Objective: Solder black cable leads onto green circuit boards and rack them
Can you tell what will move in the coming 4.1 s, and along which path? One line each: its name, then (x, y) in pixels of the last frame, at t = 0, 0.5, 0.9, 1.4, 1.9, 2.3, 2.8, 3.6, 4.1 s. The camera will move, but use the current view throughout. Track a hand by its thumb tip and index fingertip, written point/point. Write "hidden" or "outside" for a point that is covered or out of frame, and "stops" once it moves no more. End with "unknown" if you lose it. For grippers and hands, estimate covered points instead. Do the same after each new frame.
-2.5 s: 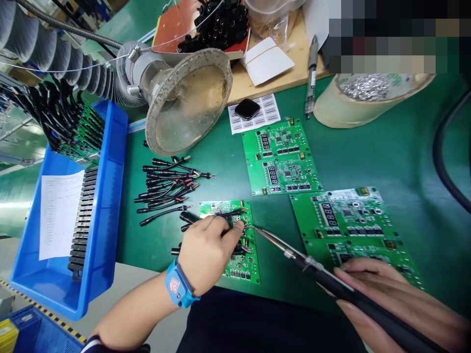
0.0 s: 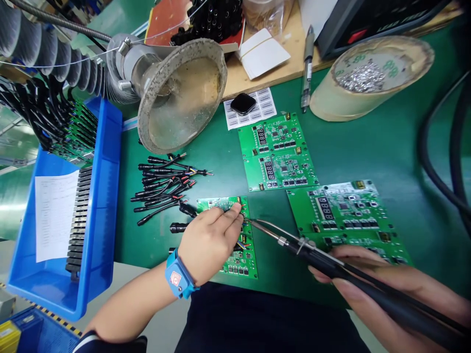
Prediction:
black soldering iron: (357, 281) (385, 278) (412, 275) (451, 270) (374, 266) (358, 269) (361, 292) (365, 328) (356, 336)
short black cable lead: hidden hidden hidden (180, 237) (253, 260) (260, 253) (260, 258) (199, 263) (200, 257)
left hand: (236, 227)/(243, 217) (238, 225)/(244, 216) (233, 224)/(242, 216) (197, 212)/(208, 202) (285, 254)/(281, 245) (293, 257)/(273, 240) (275, 261)/(287, 259) (233, 263)/(236, 253) (235, 265)/(238, 252)

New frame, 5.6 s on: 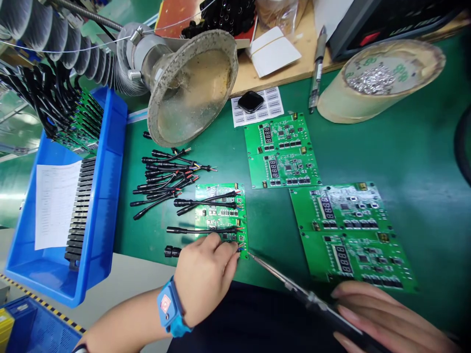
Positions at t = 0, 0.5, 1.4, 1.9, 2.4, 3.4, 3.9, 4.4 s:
short black cable lead: (200, 250) (200, 248) (199, 243) (199, 245) (200, 245) (201, 241) (202, 239) (202, 244)

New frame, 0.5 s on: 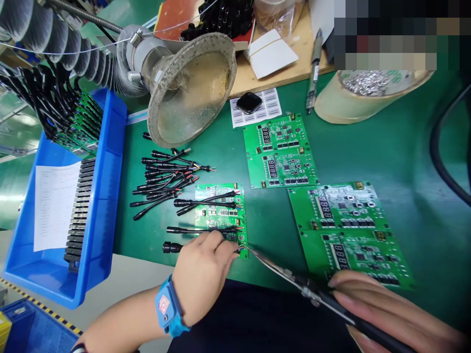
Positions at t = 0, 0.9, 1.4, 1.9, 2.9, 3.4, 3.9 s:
black soldering iron: (346, 316) (345, 315) (344, 315) (353, 310) stops
right hand: (354, 322)/(334, 300) (346, 317)/(326, 294) (348, 320)/(328, 297) (358, 317)/(340, 292) (352, 310)/(342, 287) (347, 307)/(343, 286) (346, 311)/(336, 288)

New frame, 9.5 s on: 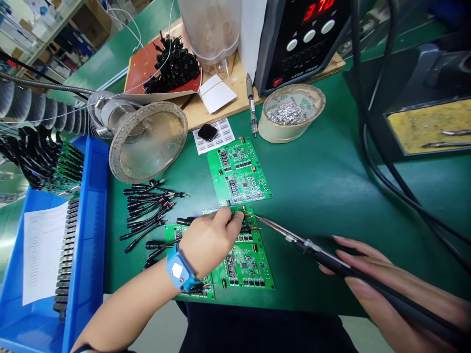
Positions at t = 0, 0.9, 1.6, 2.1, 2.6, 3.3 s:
black soldering iron: (357, 278) (358, 278) (364, 274) (396, 289) (401, 323) (400, 332)
long black cable lead: (206, 222) (207, 221) (207, 217) (200, 209) (207, 207) (207, 207)
long black cable lead: hidden hidden hidden (239, 247) (228, 240) (221, 253)
left hand: (233, 224)/(238, 213) (231, 221)/(241, 209) (232, 219)/(241, 209) (229, 229)/(245, 213) (247, 256)/(248, 233) (247, 266)/(258, 258)
right hand: (346, 282)/(335, 261) (335, 275)/(322, 260) (347, 276)/(330, 260) (393, 290)/(372, 268) (405, 329)/(401, 315) (388, 325)/(382, 320)

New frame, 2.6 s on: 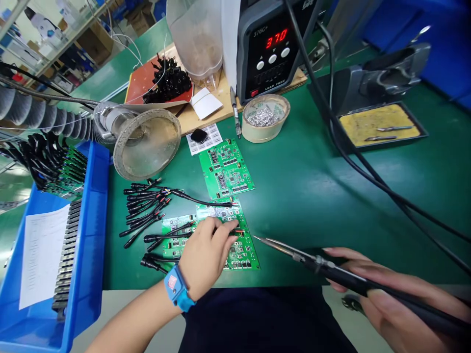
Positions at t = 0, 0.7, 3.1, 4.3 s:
black soldering iron: (357, 283) (353, 288) (351, 299) (344, 298)
long black cable lead: (217, 227) (212, 241) (208, 245) (208, 250)
left hand: (233, 238)/(235, 221) (235, 250)/(244, 242) (236, 250)/(242, 239) (240, 245)/(242, 227)
right hand: (361, 288)/(356, 276) (347, 286)/(339, 279) (354, 300)/(343, 304) (338, 294)/(329, 294)

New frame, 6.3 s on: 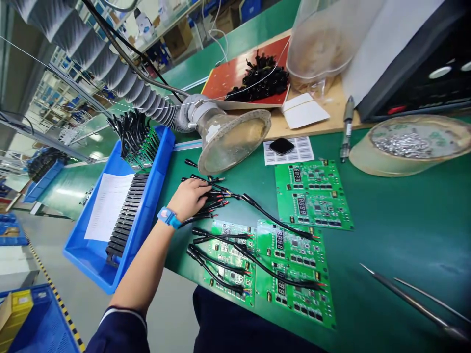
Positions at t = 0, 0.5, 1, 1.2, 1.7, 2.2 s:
small bunch of short black cable leads: (197, 199) (191, 195) (307, 244) (319, 259) (316, 263) (307, 252)
left hand: (205, 195)/(211, 189) (192, 196)/(204, 177) (344, 257)/(345, 240) (366, 275)/(363, 254) (349, 271)/(359, 258) (329, 256)/(350, 239)

